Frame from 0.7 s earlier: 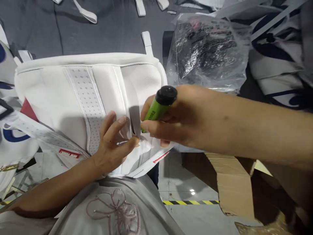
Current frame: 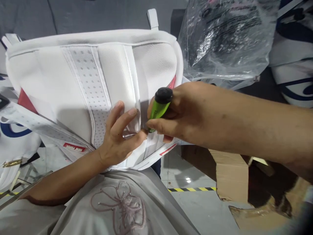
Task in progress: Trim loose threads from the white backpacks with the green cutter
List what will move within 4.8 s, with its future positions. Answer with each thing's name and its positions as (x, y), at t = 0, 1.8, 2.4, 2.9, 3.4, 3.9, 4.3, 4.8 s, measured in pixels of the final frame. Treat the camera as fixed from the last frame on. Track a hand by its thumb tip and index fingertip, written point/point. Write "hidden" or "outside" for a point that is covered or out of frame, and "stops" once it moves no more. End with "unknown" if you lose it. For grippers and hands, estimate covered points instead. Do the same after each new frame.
green thread cutter: (159, 108) (181, 115) (194, 137) (190, 144) (187, 154) hidden (200, 102) (168, 109)
white shark-print backpack: (95, 101) (99, 96) (101, 105) (106, 108) (100, 70) (64, 126) (132, 125) (136, 113)
left hand: (144, 133)/(144, 135) (143, 124)/(140, 127) (141, 125)/(139, 130) (138, 123)/(137, 129) (124, 136)/(125, 135) (120, 173)/(112, 165) (134, 114)/(135, 113) (147, 87)/(180, 49)
right hand: (149, 124)/(161, 123) (161, 125)/(167, 132) (173, 137)/(172, 136) (175, 144)/(173, 141) (167, 148)/(167, 141) unknown

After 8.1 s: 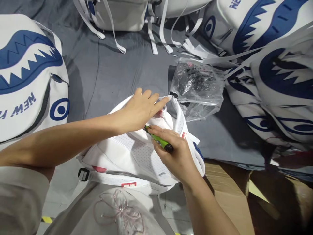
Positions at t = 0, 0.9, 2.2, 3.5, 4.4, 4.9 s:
green thread cutter: (160, 139) (158, 140) (154, 137) (149, 143) (144, 146) (141, 140)
white shark-print backpack: (139, 147) (141, 147) (149, 154) (169, 154) (170, 149) (172, 148)
left hand: (148, 114)/(168, 98) (147, 114)/(167, 97) (132, 122)/(162, 95) (125, 114)/(157, 89) (125, 117)/(148, 91) (126, 113)/(151, 88)
right hand: (156, 141)/(148, 133) (157, 141)/(148, 134) (148, 137)/(144, 128) (146, 142)/(141, 140) (143, 144)/(136, 138) (140, 139)/(135, 133)

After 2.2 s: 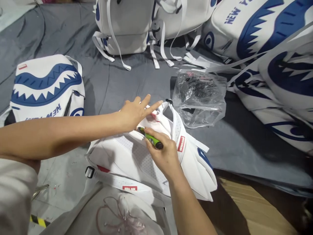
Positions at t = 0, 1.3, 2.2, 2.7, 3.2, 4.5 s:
green thread cutter: (151, 138) (147, 143) (141, 146) (140, 141) (140, 137) (139, 134)
white shark-print backpack: (149, 157) (168, 157) (171, 152) (173, 152) (167, 150) (159, 154)
left hand: (133, 126)/(159, 102) (127, 119)/(153, 97) (126, 121)/(147, 99) (128, 118)/(149, 97) (125, 118)/(150, 98) (126, 119)/(149, 100)
right hand: (146, 139)/(142, 130) (143, 143)/(138, 141) (140, 144)/(134, 138) (139, 141)/(134, 135) (139, 134)/(132, 131) (139, 135)/(130, 129)

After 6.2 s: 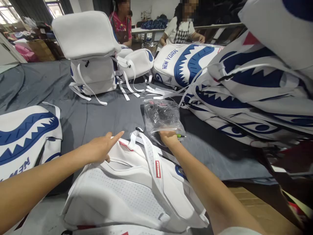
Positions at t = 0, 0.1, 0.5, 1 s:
green thread cutter: (180, 136) (181, 136) (186, 150) hidden
white shark-print backpack: (134, 186) (134, 188) (127, 196) (120, 211)
small black and pink tag: hidden hidden (166, 147) (118, 165)
left hand: (106, 158)/(122, 133) (106, 157)/(122, 133) (107, 157)/(121, 133) (98, 176)/(95, 146)
right hand: (158, 129)/(159, 130) (160, 132)/(160, 133) (170, 148)/(170, 149) (125, 164)/(120, 167)

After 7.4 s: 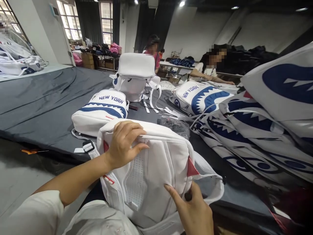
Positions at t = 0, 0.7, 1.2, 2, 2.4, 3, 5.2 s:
green thread cutter: hidden hidden hidden hidden hidden (191, 214) (204, 179)
white shark-print backpack: (147, 173) (147, 171) (145, 162) (146, 153) (146, 153) (146, 153) (153, 153)
left hand: (151, 144)/(146, 133) (153, 132)/(149, 134) (161, 138)/(157, 140) (70, 167)/(59, 171) (112, 154)/(114, 148) (174, 213)/(169, 211) (174, 158)/(178, 157)
right hand: (167, 182)/(180, 186) (166, 178)/(178, 177) (166, 175)/(179, 172) (163, 212)/(159, 214) outside (192, 206)/(181, 193) (197, 170)/(199, 165)

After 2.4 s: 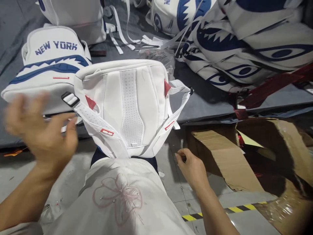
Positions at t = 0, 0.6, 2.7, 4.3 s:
green thread cutter: hidden (178, 142) (189, 107) (215, 124)
white shark-print backpack: (125, 108) (125, 108) (134, 104) (122, 100)
left hand: (81, 127)/(78, 120) (163, 147)/(159, 146) (158, 99)/(162, 96) (159, 110)/(159, 106)
right hand: (177, 155)/(177, 157) (178, 137)/(167, 130) (183, 101)/(185, 96) (200, 115)/(192, 114)

